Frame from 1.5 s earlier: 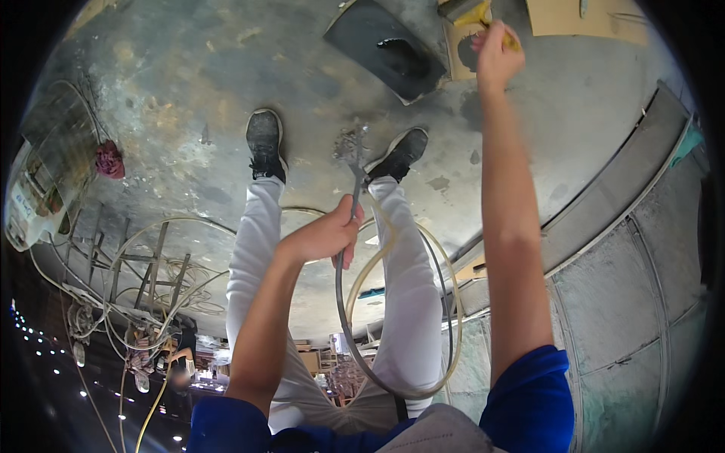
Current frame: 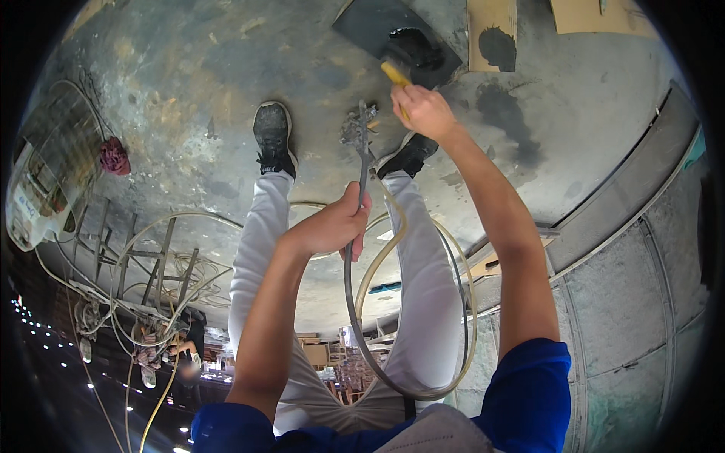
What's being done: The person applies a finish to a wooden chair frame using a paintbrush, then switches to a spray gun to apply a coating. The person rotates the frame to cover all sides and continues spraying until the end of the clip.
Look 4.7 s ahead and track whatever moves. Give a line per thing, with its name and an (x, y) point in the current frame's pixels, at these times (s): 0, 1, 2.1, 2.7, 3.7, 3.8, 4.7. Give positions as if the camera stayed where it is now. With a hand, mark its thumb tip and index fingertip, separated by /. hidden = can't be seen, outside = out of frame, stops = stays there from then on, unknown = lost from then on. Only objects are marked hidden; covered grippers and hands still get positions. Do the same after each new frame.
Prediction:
yellow-handled paintbrush: (395, 74) (393, 85) (402, 64) (406, 58) (400, 80) (398, 68) (511, 9)
spray gun with hoses: (360, 130) (357, 124) (352, 124) (351, 125) (355, 121) (357, 120) (374, 116)
left hand: (369, 209)/(366, 211) (366, 205)/(364, 205) (364, 205)/(363, 204) (365, 206)/(364, 205) (367, 202)/(365, 200) (368, 203)/(366, 201) (396, 199)/(392, 196)
right hand: (397, 94)/(396, 87) (404, 100)/(406, 97) (401, 92)/(408, 91) (406, 85)/(411, 82) (404, 104)/(401, 95) (408, 99)/(407, 90) (526, 11)/(525, 15)

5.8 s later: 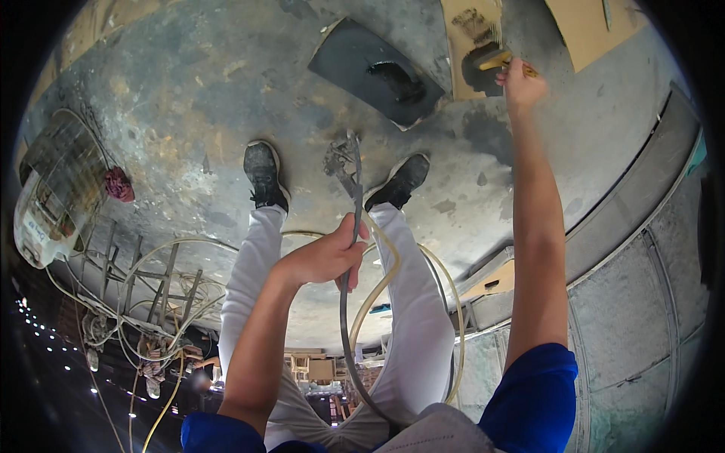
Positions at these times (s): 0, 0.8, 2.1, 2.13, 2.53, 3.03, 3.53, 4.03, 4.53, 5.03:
yellow-handled paintbrush: (501, 60) (476, 26) (475, 10) (479, 7) (485, 7) (455, 37) (443, 60) (520, 348) (509, 445) hidden
spray gun with hoses: (344, 162) (338, 158) (338, 162) (337, 161) (339, 165) (342, 165) (344, 171) outside hidden hidden
small stained cardboard piece: (475, 46) (475, 46) (475, 46) (472, 49) (475, 62) (488, 51) (507, 47) stops
left hand: (365, 246)/(363, 241) (361, 245)/(361, 238) (357, 250)/(355, 242) (358, 250)/(356, 243) (361, 252)/(359, 245) (366, 251)/(362, 245) (361, 252)/(357, 244) outside/(416, 444) unknown
right hand: (515, 58)/(508, 61) (496, 14)/(493, 19) (492, 7)/(485, 11) (493, 6)/(486, 11) (496, 14)/(496, 16) (464, 28)/(467, 29) (475, 56)/(465, 61) (524, 355)/(521, 341) outside/(513, 435) unknown

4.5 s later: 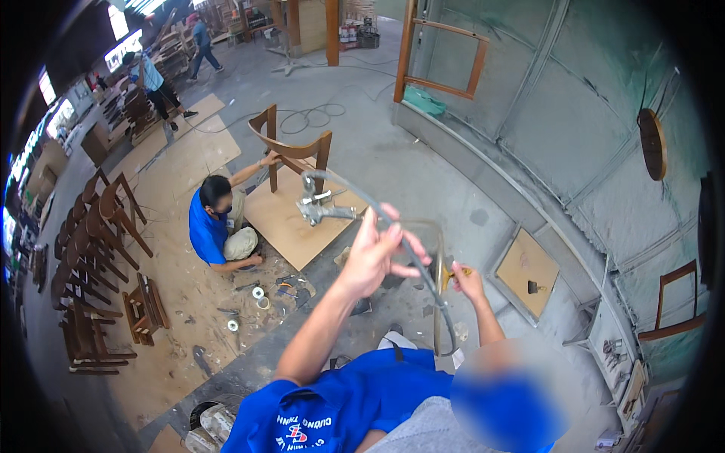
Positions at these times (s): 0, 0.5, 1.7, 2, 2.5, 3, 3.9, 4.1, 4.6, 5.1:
yellow-handled paintbrush: (446, 275) hidden (543, 75) (550, 58) (559, 63) (532, 27) outside stops
spray gun with hoses: (322, 208) (467, 205) (526, 118) (525, 120) (539, 113) (530, 67) (499, 45) (499, 47) (500, 45) (496, 38)
wooden chair side frame: (439, 57) (439, 57) (446, 65) (456, 69) (491, 60) (482, 40) (467, 34) stops
left hand: (400, 227)/(400, 216) (574, 174)/(575, 179) (410, 45)/(408, 46) (434, 61)/(431, 58) (487, 65)/(478, 59) (488, 53)/(478, 52) (472, 48)/(461, 43) stops
right hand: (452, 264)/(451, 273) (379, 273)/(388, 270) (551, 49)/(554, 59) (567, 46)/(566, 51) (576, 67)/(574, 69) (544, 23)/(545, 25) outside stops

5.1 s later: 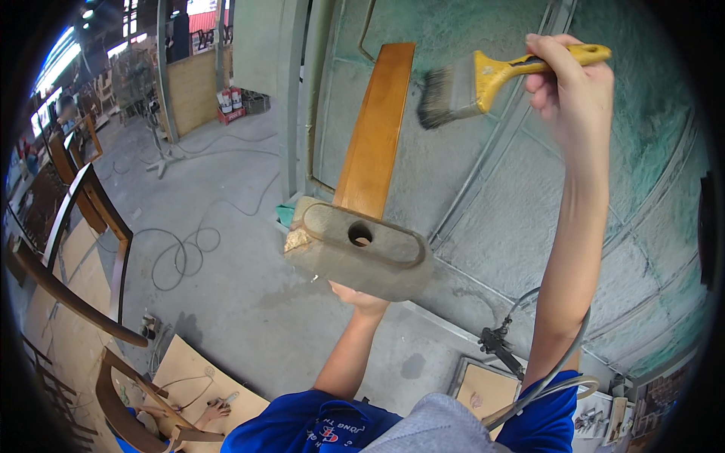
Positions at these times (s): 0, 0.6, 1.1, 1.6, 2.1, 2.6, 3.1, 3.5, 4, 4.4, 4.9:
yellow-handled paintbrush: (488, 79) (502, 91) (507, 82) (502, 120) (505, 87) (517, 71) (523, 83) (534, 121) (539, 144) (557, 100) (552, 88)
spray gun with hoses: (498, 347) (516, 343) (528, 336) (534, 352) (530, 349) (523, 348) (535, 346) (550, 348) (567, 339) (572, 344) (563, 349)
wooden chair side frame: (368, 168) (362, 172) (363, 180) (367, 184) (381, 192) (396, 203) (405, 197) (403, 192) (402, 186) (406, 183) (411, 182)
left hand: (384, 250)/(359, 254) (393, 246)/(373, 252) (391, 252)/(371, 256) (396, 256)/(375, 258) (400, 266)/(368, 266) (415, 272)/(392, 271) (420, 266)/(399, 265) (419, 258)/(397, 257) (425, 254)/(399, 249) (425, 256)/(400, 252) (428, 259)/(402, 254)
right hand: (531, 33)/(529, 47) (551, 50)/(543, 68) (561, 49)/(556, 54) (569, 58)/(566, 80) (576, 49)/(563, 51) (577, 31)/(566, 34) (575, 42)/(574, 58) (600, 48)/(589, 63) (604, 74)/(606, 71) (607, 78)/(603, 96) (602, 59)/(597, 55)

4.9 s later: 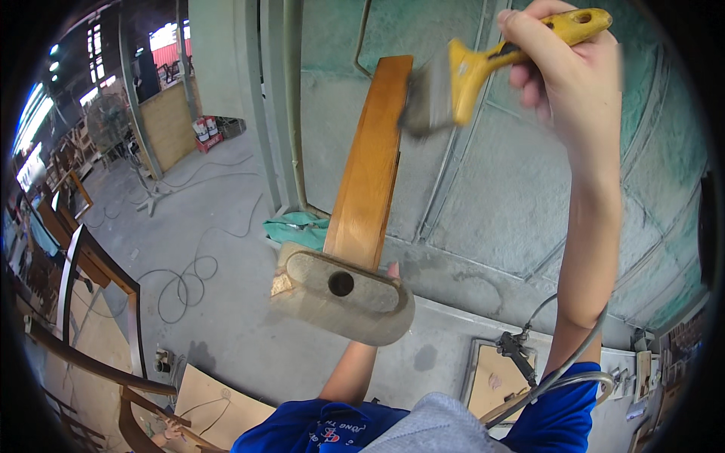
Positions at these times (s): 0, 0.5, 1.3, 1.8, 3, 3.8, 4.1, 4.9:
yellow-handled paintbrush: (467, 77) (567, 11) (512, 148) (506, 116) (499, 57) (516, 84) (527, 61) (539, 75)
spray gun with hoses: (514, 349) (513, 350) (545, 354) (533, 354) (552, 335) (568, 335) (563, 352) (568, 354)
wooden chair side frame: (362, 195) (367, 201) (361, 217) (367, 211) (399, 206) (416, 190) (419, 191) (428, 196)
left hand: (392, 264)/(363, 265) (397, 270)/(364, 270) (388, 282)/(359, 279) (395, 279)/(365, 272) (416, 269)/(395, 271) (432, 265)/(408, 261) (434, 270)/(407, 263) (449, 273)/(421, 269)
right hand: (520, 27)/(515, 23) (609, 9)/(601, 9) (499, 81)/(499, 97) (494, 71)/(501, 91) (507, 20)/(502, 34) (497, 33)/(510, 48) (524, 35)/(531, 51) (546, 45)/(549, 63)

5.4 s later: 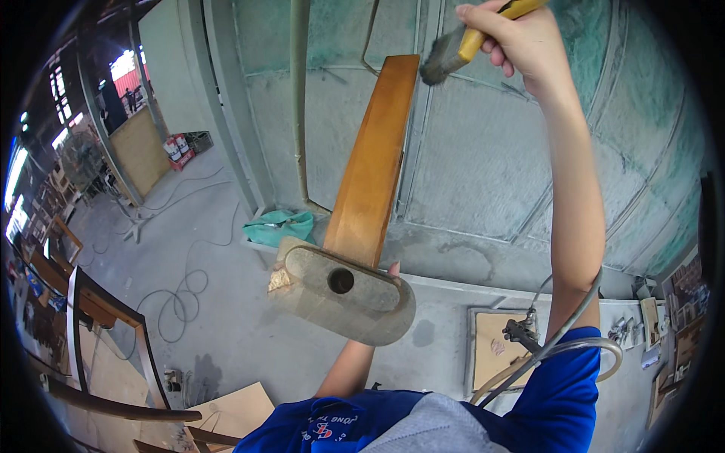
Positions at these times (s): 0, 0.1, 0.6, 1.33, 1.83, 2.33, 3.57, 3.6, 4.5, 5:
yellow-handled paintbrush: (471, 41) (468, 44) (492, 70) (515, 123) (511, 86) (518, 57) (558, 138) (558, 140) (674, 230) hidden
spray gun with hoses: (522, 333) (520, 331) (529, 326) (556, 330) (558, 327) (553, 313) (589, 316) (588, 317) (591, 417) hidden
wooden chair side frame: (366, 195) (365, 196) (375, 182) (389, 168) (388, 174) (398, 176) (410, 163) (412, 163) (470, 308) outside
left hand: (392, 265)/(358, 267) (393, 262)/(361, 265) (409, 248)/(380, 248) (414, 243)/(383, 245) (414, 245)/(390, 247) (421, 239)/(393, 236) (434, 237)/(406, 239) (435, 238)/(406, 238) (410, 350)/(395, 333) outside
right hand: (483, 19)/(480, 32) (478, 23)/(478, 37) (479, 36)/(486, 51) (495, 78)/(500, 95) (496, 52)/(500, 65) (510, 30)/(512, 45) (554, 99)/(544, 113) (555, 101)/(546, 115) (700, 217)/(694, 180) unknown

